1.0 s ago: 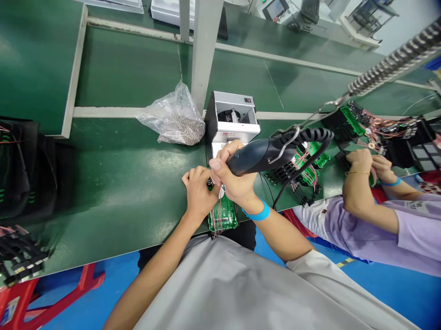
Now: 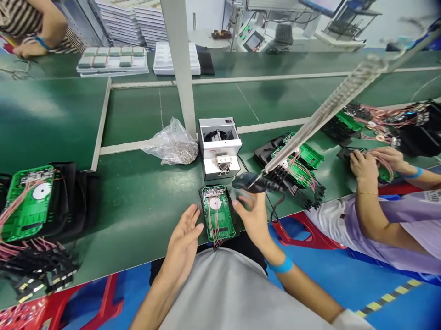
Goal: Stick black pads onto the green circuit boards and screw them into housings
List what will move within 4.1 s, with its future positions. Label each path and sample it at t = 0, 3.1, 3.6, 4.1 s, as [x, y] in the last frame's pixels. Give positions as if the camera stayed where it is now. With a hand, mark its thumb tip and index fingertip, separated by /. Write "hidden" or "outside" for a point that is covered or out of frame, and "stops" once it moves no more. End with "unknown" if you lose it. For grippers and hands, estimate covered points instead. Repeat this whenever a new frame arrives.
green circuit board assembly with wires: [31, 202] hidden [223, 238] [211, 220]
left hand: [200, 222]/[194, 205] [40, 258]/[66, 234] [138, 245]/[163, 206] [202, 204]/[195, 188]

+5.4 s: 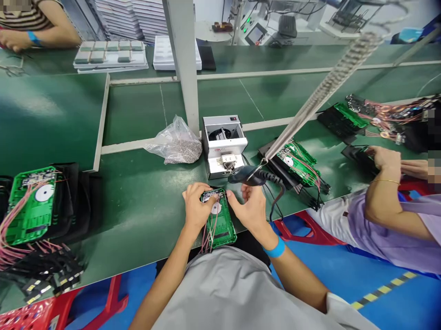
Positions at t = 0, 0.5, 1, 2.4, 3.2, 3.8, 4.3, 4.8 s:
black electric screwdriver: [247, 176] [286, 161] [269, 140] [245, 171] [285, 141] [260, 147] [216, 173] [213, 174]
right hand: [228, 189]/[237, 185] [251, 151]/[260, 154] [236, 136]/[248, 140] [218, 176]/[232, 176] [247, 134]/[255, 142] [228, 144]/[242, 149] [196, 181]/[211, 175] [193, 180]/[208, 176]

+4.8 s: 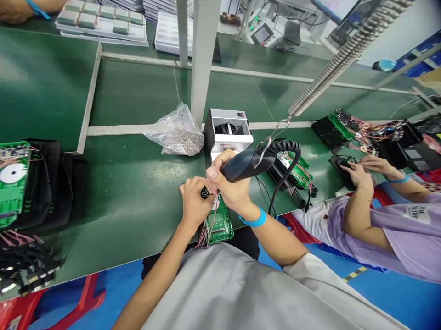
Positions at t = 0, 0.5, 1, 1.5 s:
black electric screwdriver: [243, 166] [237, 172] [230, 167] [269, 179]
right hand: [205, 172]/[217, 170] [198, 181]/[213, 176] [199, 178]/[212, 173] [248, 173]/[256, 165]

